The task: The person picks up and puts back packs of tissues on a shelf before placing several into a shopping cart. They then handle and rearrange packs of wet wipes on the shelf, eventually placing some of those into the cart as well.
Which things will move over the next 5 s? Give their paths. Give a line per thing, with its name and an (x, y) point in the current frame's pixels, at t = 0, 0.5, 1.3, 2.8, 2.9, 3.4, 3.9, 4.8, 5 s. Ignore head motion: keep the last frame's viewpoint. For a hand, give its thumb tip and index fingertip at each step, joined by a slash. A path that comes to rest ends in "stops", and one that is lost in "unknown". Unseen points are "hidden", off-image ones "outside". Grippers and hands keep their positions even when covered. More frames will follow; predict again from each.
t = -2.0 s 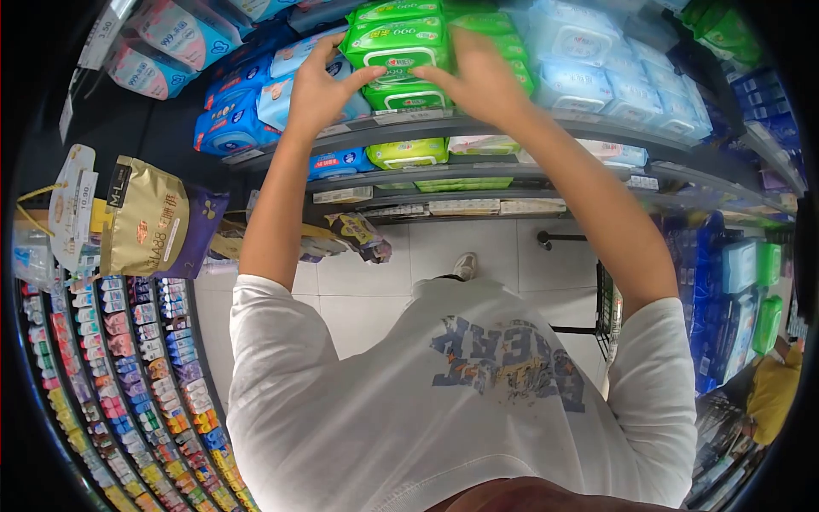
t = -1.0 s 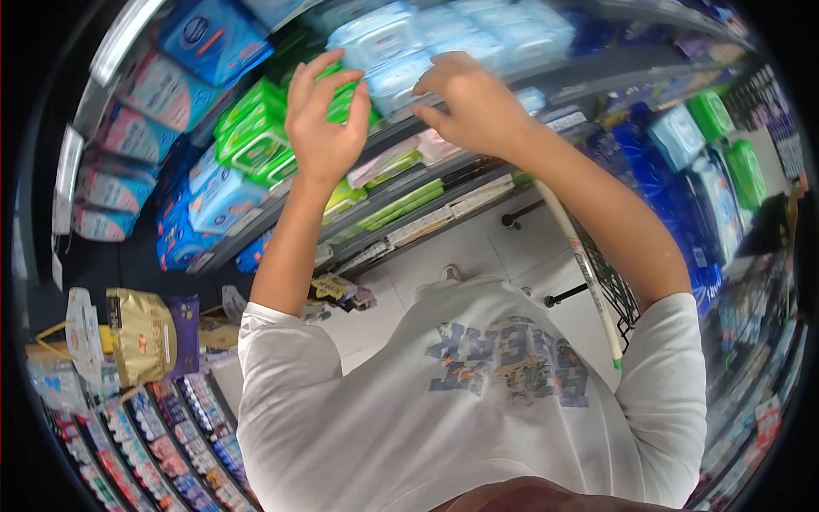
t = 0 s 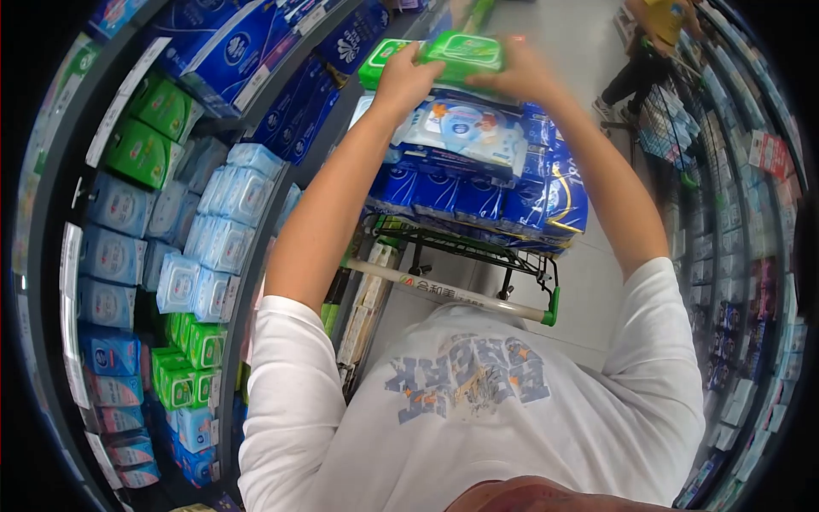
green wet wipes pack: (463, 58) (462, 62) (237, 298) (167, 349) (165, 344) (166, 328) (167, 327) stops
left hand: (449, 64)/(423, 47) (431, 61)/(422, 59) (215, 308)/(234, 285) (158, 361)/(149, 363) (158, 355)/(149, 358) (158, 343)/(143, 342) (167, 347)/(143, 334) (168, 335)/(152, 329) (166, 337)/(152, 329)
right hand: (470, 83)/(502, 38) (475, 97)/(492, 38) (236, 332)/(189, 272) (160, 308)/(148, 293) (159, 326)/(160, 305) (166, 332)/(173, 314) (172, 329)/(161, 309) (200, 336)/(190, 318) (206, 319)/(202, 303)

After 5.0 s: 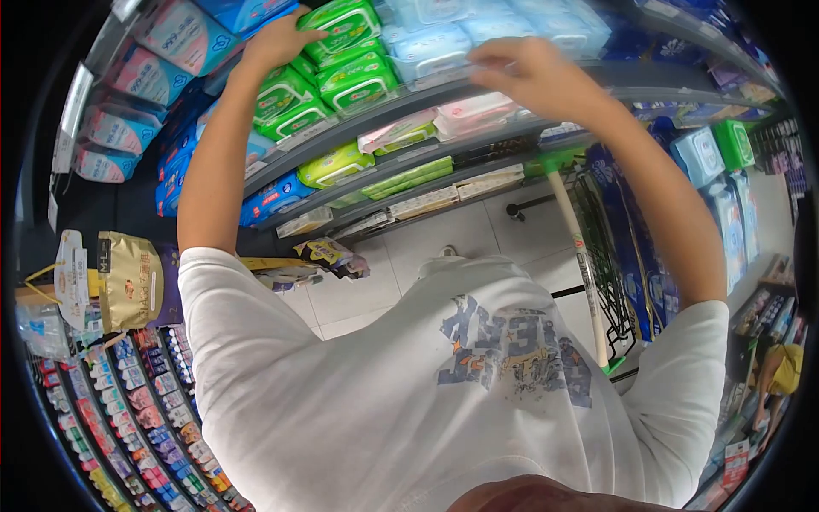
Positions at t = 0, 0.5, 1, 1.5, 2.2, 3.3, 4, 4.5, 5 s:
green wet wipes pack: (732, 145) (732, 145) (735, 145) (743, 142) (606, 22) (340, 47) (331, 50) stops
left hand: (325, 34)/(309, 14) (396, 56)/(389, 19) (722, 150)/(722, 128) (740, 153)/(732, 148) (608, 59)/(587, 10) (332, 69)/(302, 32) (341, 52)/(329, 26) (615, 115)/(629, 98) (710, 163)/(684, 159)
right hand: (478, 75)/(475, 56) (694, 150)/(687, 121) (746, 168)/(760, 167) (771, 171)/(766, 156) (661, 72)/(684, 28) (362, 62)/(376, 25) (403, 66)/(402, 39) (682, 129)/(680, 119) (715, 154)/(715, 153)

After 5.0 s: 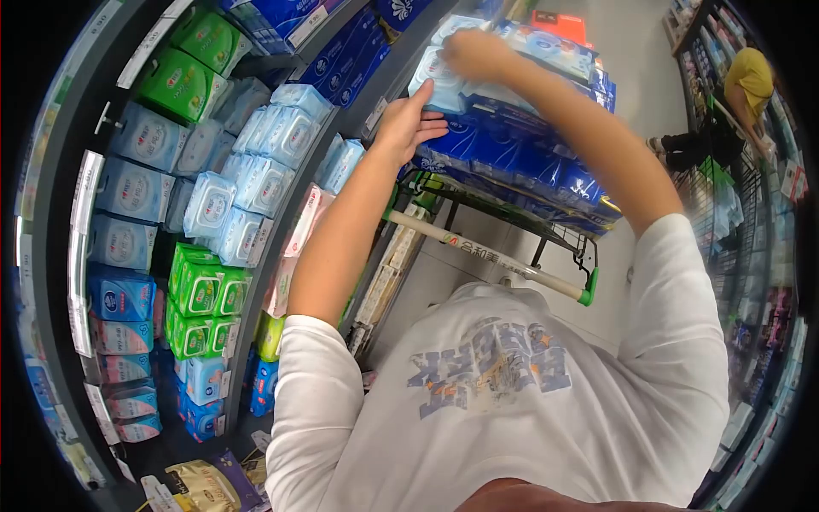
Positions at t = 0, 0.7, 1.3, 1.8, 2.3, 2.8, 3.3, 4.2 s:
light blue wet wipes pack: (439, 81) (397, 102) (218, 197) (208, 226) (213, 229) (208, 228) (212, 224) (204, 237)
left hand: (431, 81)/(431, 100) (375, 107)/(382, 118) (217, 220)/(200, 214) (209, 248)/(188, 238) (210, 252)/(190, 243) (211, 239)/(188, 229) (215, 238)/(201, 221) (244, 193)/(205, 167)
right hand: (443, 60)/(451, 55) (377, 74)/(400, 65) (227, 203)/(217, 152) (219, 235)/(210, 188) (233, 233)/(233, 201) (237, 222)/(230, 191) (244, 214)/(239, 190) (281, 158)/(273, 140)

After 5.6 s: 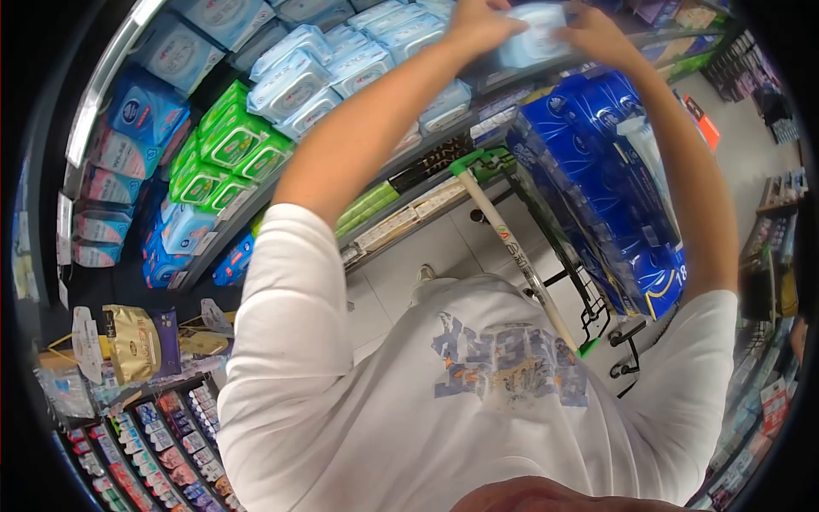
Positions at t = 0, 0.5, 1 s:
light blue wet wipes pack: (534, 35) (369, 35) hidden
left hand: (522, 28)/(507, 11) (360, 15)/outside unknown
right hand: (556, 31)/(562, 14) (391, 13)/outside unknown

